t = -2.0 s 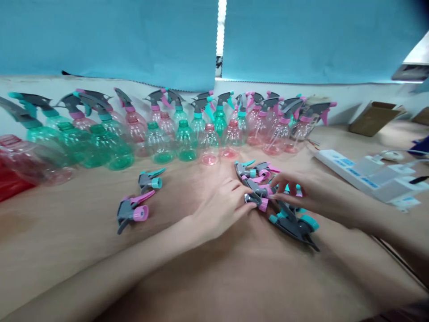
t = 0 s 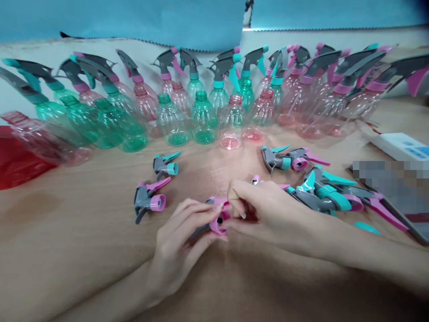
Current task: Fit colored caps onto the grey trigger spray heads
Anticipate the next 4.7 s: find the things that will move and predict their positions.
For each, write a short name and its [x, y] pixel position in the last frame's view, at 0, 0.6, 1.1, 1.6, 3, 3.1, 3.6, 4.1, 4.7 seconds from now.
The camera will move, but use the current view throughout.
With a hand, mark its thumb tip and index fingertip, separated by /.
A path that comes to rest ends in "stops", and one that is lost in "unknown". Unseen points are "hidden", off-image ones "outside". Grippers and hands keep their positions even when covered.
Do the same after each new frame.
left hand: [222, 234]/[224, 218] [218, 226]/[218, 216] [219, 223]/[219, 215] [218, 229]/[212, 204] [219, 226]/[221, 200] [219, 227]/[221, 201] [219, 225]/[223, 211] [220, 228]/[221, 215] [221, 226]/[219, 212]
right hand: [234, 223]/[246, 217] [238, 224]/[239, 226] [235, 226]/[229, 240] [247, 201]/[266, 199] [238, 216]/[234, 223] [236, 221]/[232, 233] [232, 220]/[226, 225] [230, 222]/[216, 213] [226, 220]/[219, 213]

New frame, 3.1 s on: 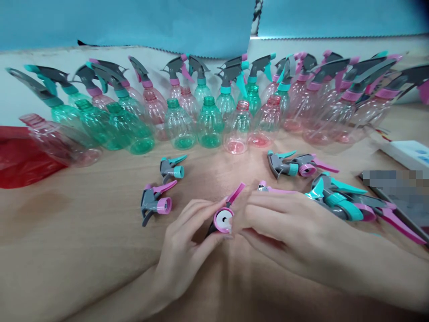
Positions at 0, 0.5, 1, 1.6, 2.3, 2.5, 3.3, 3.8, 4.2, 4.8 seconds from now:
grey spray head with pink cap: [221, 220] [221, 223] [221, 224] [220, 222] [216, 226] [217, 230] [143, 250] [155, 230] stops
grey spray head with pink cap: [267, 189] [267, 189] [267, 189] [267, 189] [267, 189] [267, 189] [263, 221] [268, 208] [275, 203] [254, 225]
left hand: [227, 231]/[229, 205] [227, 230]/[231, 216] [228, 233]/[229, 219] [229, 231]/[227, 217] [230, 234]/[227, 225] [232, 236]/[229, 223] [154, 256]/[164, 234] [214, 233]/[217, 214] [287, 231]/[290, 196] [256, 232]/[260, 224]
right hand: [245, 227]/[241, 239] [240, 226]/[234, 230] [238, 228]/[225, 218] [235, 225]/[228, 218] [233, 234]/[230, 240] [232, 233]/[227, 232] [249, 233]/[244, 231] [286, 221]/[277, 218] [302, 201]/[293, 194] [267, 211]/[266, 212]

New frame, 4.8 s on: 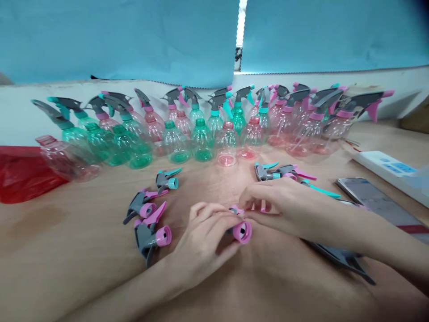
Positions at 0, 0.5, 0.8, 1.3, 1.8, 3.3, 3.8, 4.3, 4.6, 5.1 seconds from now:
grey spray head with pink cap: [238, 228] [221, 236] [225, 240] [216, 230] [213, 226] [214, 227] [217, 229] [216, 228] [215, 224] [213, 222]
left hand: [240, 235]/[243, 227] [228, 247]/[228, 229] [232, 256]/[230, 233] [224, 238]/[226, 220] [223, 234]/[221, 219] [223, 233]/[221, 217] [224, 237]/[226, 222] [225, 239]/[225, 220] [222, 231]/[221, 220] [219, 228]/[221, 222]
right hand: [247, 214]/[248, 215] [236, 239]/[233, 241] [238, 242]/[238, 237] [241, 231]/[242, 233] [227, 227]/[244, 222] [235, 224]/[230, 212] [237, 227]/[236, 224] [230, 227]/[236, 224] [230, 231]/[239, 225] [231, 231]/[233, 222]

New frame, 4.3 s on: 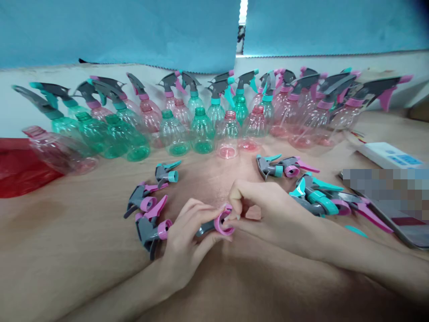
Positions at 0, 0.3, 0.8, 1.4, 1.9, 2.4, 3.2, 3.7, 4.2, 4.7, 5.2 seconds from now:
grey spray head with pink cap: [219, 223] [218, 218] [215, 216] [218, 212] [219, 212] [221, 216] [218, 218] [219, 221] [194, 258] [93, 264] [110, 245]
left hand: [228, 233]/[228, 215] [224, 225]/[223, 214] [221, 221]/[223, 216] [223, 220]/[225, 222] [224, 220]/[222, 205] [225, 223]/[228, 207] [226, 225]/[228, 210] [227, 227]/[227, 211] [210, 266]/[214, 253] [108, 271]/[104, 254] [159, 244]/[166, 221]
right hand: [233, 221]/[240, 219] [233, 225]/[243, 220] [233, 224]/[236, 217] [243, 230]/[234, 246] [241, 214]/[251, 208] [247, 207]/[249, 210] [236, 215]/[233, 215] [232, 219]/[230, 213] [223, 260]/[220, 268] [248, 263]/[246, 262] [289, 256]/[278, 250]

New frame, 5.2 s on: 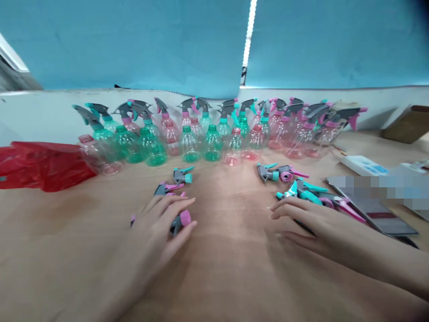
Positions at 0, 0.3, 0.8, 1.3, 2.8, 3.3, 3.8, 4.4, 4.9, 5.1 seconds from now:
grey spray head with teal cap: [267, 173] [267, 173] [278, 169] [257, 183] [241, 220] [243, 224] [240, 219] [236, 216] stops
grey spray head with pink cap: [286, 174] [286, 174] [295, 170] [265, 170] [251, 176] stops
pile of teal and pink spray heads: [312, 197] [312, 197] [306, 197] [280, 197] [273, 189] [275, 184] stops
left hand: [187, 220]/[192, 204] [261, 191]/[261, 183] [303, 172]/[295, 165] [275, 189]/[270, 176] [245, 225]/[248, 212] [244, 227]/[247, 218] [238, 222]/[245, 205] [240, 221]/[241, 199] [240, 221]/[241, 202] [237, 219]/[238, 201]
right hand: [285, 233]/[277, 230] [293, 233]/[293, 240] [302, 217]/[306, 180] [271, 217]/[273, 182] [271, 213]/[264, 211] [256, 220]/[266, 221] [257, 217]/[256, 210] [254, 210]/[254, 212] [256, 207]/[252, 216] [261, 206]/[258, 213]

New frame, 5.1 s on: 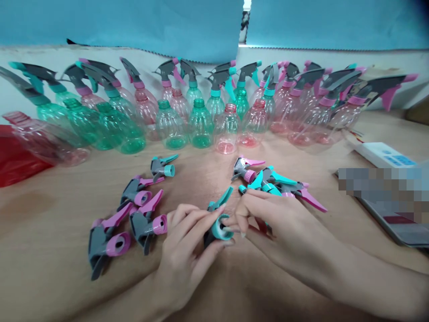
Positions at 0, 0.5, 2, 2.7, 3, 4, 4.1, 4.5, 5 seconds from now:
left hand: [223, 236]/[224, 212] [224, 235]/[229, 214] [223, 235]/[225, 217] [227, 238]/[229, 227] [233, 239]/[229, 228] [214, 228]/[221, 212] [220, 234]/[224, 218] [230, 245]/[230, 222] [230, 242]/[227, 216]
right hand: [255, 222]/[251, 238] [246, 222]/[247, 234] [232, 225]/[225, 233] [228, 235]/[229, 236] [228, 229]/[235, 238] [236, 230]/[237, 245] [243, 223]/[243, 234] [242, 221]/[238, 232] [245, 231]/[235, 236]

